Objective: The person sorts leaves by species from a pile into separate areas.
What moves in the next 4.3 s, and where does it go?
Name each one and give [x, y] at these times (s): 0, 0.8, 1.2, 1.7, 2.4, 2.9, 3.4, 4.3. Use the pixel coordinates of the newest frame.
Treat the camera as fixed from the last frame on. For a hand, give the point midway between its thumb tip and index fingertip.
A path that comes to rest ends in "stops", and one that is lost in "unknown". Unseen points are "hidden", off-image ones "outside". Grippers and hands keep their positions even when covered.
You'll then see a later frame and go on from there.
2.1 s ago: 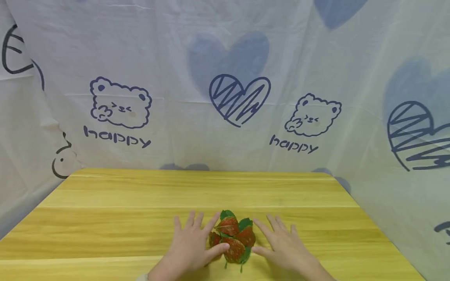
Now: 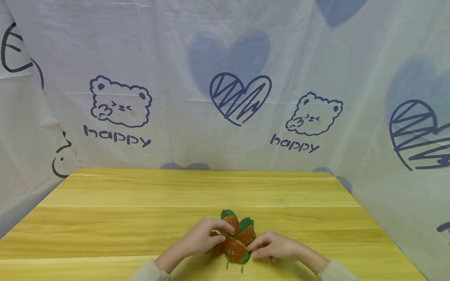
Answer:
red leaf: [236, 250] [237, 253] [237, 255] [236, 252] [226, 231] [213, 217] [195, 208] [179, 210]
left hand: [229, 231] [234, 239] [235, 244] [234, 240] [225, 221] [210, 210] [194, 201] [179, 205]

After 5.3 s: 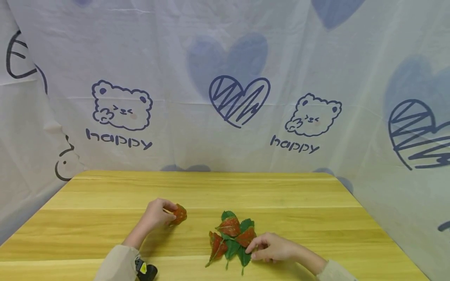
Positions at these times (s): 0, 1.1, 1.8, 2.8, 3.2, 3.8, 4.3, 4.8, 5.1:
left hand: [177, 210] [193, 207] [216, 227] [221, 239] [218, 240] [216, 242] stops
right hand: [246, 249] [246, 249] [246, 249] [247, 249] [247, 249] [250, 242] [255, 217] [251, 217] [247, 217]

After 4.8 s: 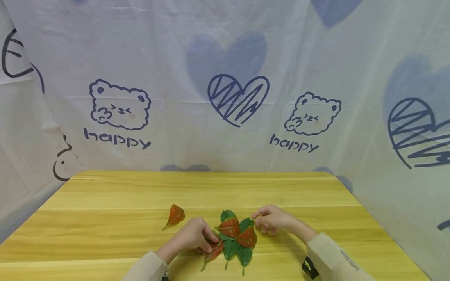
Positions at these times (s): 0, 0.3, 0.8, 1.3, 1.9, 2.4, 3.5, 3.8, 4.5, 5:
green leaf: [246, 224] [246, 224] [247, 217] [260, 199] [273, 204] [275, 213] stops
right hand: [251, 217] [247, 217] [248, 209] [260, 194] [271, 198] [274, 207] [271, 211] [269, 214] [259, 227] [247, 241]

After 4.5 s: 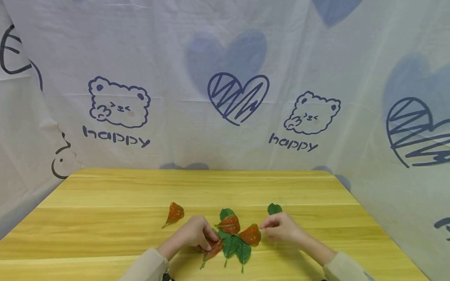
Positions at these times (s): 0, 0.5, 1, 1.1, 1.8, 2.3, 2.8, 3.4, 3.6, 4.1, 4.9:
left hand: [214, 240] [214, 240] [214, 240] [214, 240] [216, 238] [217, 234] [221, 224] [226, 216] [228, 216] [237, 218] [240, 227]
right hand: [258, 225] [247, 239] [243, 247] [243, 247] [245, 251] stops

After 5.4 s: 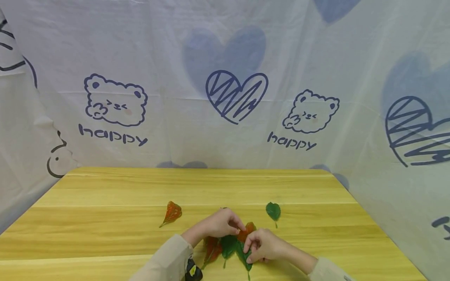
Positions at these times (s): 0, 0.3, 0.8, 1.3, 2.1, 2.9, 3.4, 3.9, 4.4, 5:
red leaf: [247, 231] [246, 230] [243, 226] [235, 218] [214, 206] [194, 208] [189, 212] stops
left hand: [240, 227] [240, 226] [239, 217] [232, 210] [210, 200] [192, 202] [187, 206] [186, 208] [184, 204] [199, 209]

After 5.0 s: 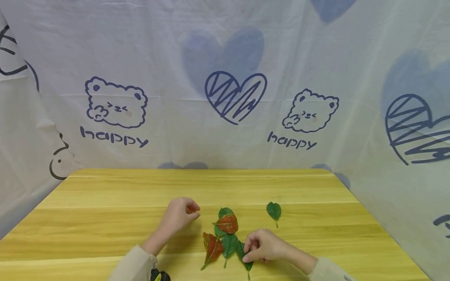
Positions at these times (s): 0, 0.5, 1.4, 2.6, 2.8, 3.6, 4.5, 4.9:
green leaf: [244, 256] [244, 256] [244, 255] [250, 250] [256, 242] [287, 208] stops
left hand: [200, 209] [210, 221] [213, 239] [210, 245] stops
right hand: [243, 251] [244, 250] [243, 251] [247, 247] [252, 240] [280, 207] [286, 205] [286, 207]

